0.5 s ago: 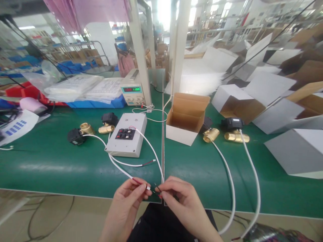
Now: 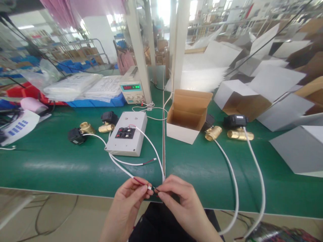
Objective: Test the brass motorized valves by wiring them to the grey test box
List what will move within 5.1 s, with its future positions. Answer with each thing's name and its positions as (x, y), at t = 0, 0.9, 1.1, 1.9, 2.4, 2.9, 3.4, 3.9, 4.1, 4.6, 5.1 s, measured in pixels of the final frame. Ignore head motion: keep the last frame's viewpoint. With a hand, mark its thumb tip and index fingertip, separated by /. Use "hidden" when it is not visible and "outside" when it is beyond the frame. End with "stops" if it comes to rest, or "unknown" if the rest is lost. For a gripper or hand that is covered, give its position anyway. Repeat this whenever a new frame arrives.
left hand: (149, 186)/(144, 185) (150, 186)/(145, 190) (151, 186)/(146, 190) (151, 184)/(146, 189) (155, 184)/(146, 193) (152, 184)/(151, 182) (154, 190)/(151, 190) stops
right hand: (159, 191)/(154, 196) (161, 190)/(158, 198) (160, 191)/(157, 200) (161, 190)/(157, 200) (162, 188)/(160, 201) (163, 183)/(157, 185) (161, 187)/(157, 194) (161, 187)/(158, 197) (161, 187)/(157, 197) (161, 188)/(157, 197) (160, 186)/(156, 194)

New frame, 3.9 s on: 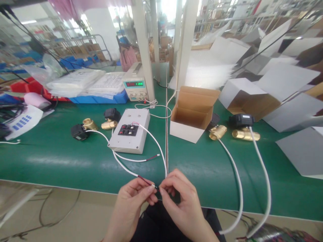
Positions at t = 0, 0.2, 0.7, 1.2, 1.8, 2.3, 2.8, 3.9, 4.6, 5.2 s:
brass motorized valve with black actuator and white cable: (111, 119) (111, 119) (111, 119) (111, 119) (111, 119) (111, 119) (111, 119) (86, 145) (97, 174) (90, 175)
brass motorized valve with black actuator and white cable: (83, 129) (83, 129) (83, 129) (83, 129) (83, 129) (83, 129) (84, 130) (74, 136) stops
left hand: (159, 186)/(152, 188) (158, 186)/(153, 188) (157, 185)/(153, 190) (158, 185)/(152, 189) (158, 184)/(154, 192) (87, 141)/(86, 144) (93, 132)/(86, 129) (82, 136)/(84, 133) (100, 158)/(104, 158) (133, 196)/(133, 182)
right hand: (164, 185)/(161, 195) (164, 185)/(161, 195) (164, 186)/(161, 195) (164, 184)/(159, 192) (161, 187)/(161, 201) (162, 187)/(160, 198) (161, 193)/(161, 206) (160, 193)/(160, 206) (168, 194)/(167, 206) (166, 194)/(165, 206)

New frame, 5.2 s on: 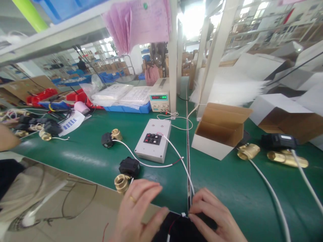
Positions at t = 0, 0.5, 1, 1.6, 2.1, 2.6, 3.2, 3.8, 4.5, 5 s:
brass motorized valve with black actuator and white cable: (126, 174) (126, 174) (126, 174) (130, 179) (148, 196) (216, 224) (271, 170) (278, 158) stops
white test lead of the grey test box: (183, 162) (183, 162) (182, 160) (183, 160) (184, 163) (187, 170) (187, 170) (187, 170) (182, 157) (181, 157)
left hand: (162, 202)/(162, 188) (183, 217)/(175, 231) (128, 184)/(134, 187) (134, 171)/(132, 166) (147, 181)/(143, 180) (195, 197)/(186, 203) (169, 188)/(165, 189) (156, 180)/(156, 182) (180, 171)/(183, 175) (183, 187)/(187, 188)
right hand: (192, 208)/(191, 221) (194, 207)/(198, 224) (194, 208)/(195, 222) (187, 209)/(184, 219) (187, 218)/(180, 208) unknown

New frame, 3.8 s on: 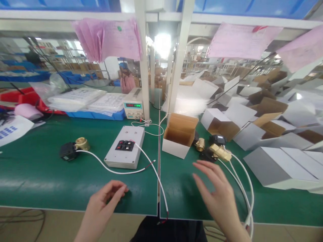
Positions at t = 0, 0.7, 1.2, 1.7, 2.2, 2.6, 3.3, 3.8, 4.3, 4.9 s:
white test lead of the grey test box: (156, 173) (153, 162) (152, 162) (151, 162) (152, 163) (152, 164) (152, 163) (152, 163) (151, 163) (153, 160)
left hand: (126, 188)/(126, 191) (151, 176)/(154, 179) (152, 189)/(156, 189) (156, 190)/(158, 189) (156, 190)/(157, 191) (156, 189)/(156, 191) (155, 190)/(156, 192) (155, 189)/(158, 191) (155, 190)/(157, 194) (153, 189)/(156, 185)
right hand: (198, 175)/(194, 167) (163, 194)/(159, 199) (167, 187)/(166, 193) (163, 192)/(162, 196) (164, 193)/(163, 202) (165, 193)/(164, 204) (165, 193)/(165, 203) (165, 195)/(165, 205) (164, 195)/(164, 205) (163, 196)/(163, 202)

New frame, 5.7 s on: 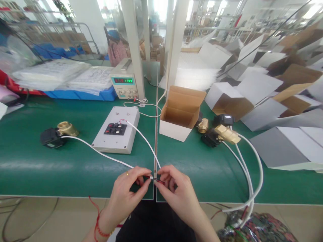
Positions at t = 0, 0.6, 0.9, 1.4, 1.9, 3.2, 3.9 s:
brass motorized valve with black actuator and white cable: (59, 134) (59, 134) (59, 134) (59, 134) (59, 134) (51, 145) hidden
white test lead of the grey test box: (148, 143) (149, 143) (149, 143) (148, 143) (147, 144) (147, 149) (133, 157)
left hand: (148, 176)/(151, 175) (148, 176)/(151, 176) (149, 176)/(152, 177) (148, 177)/(151, 177) (152, 180)/(152, 184) (60, 150)/(52, 146) unknown
right hand: (159, 182)/(157, 178) (159, 182)/(157, 182) (159, 182)/(158, 185) (159, 182)/(158, 188) (159, 182)/(159, 191) (155, 186)/(154, 196) (96, 210)/(74, 200)

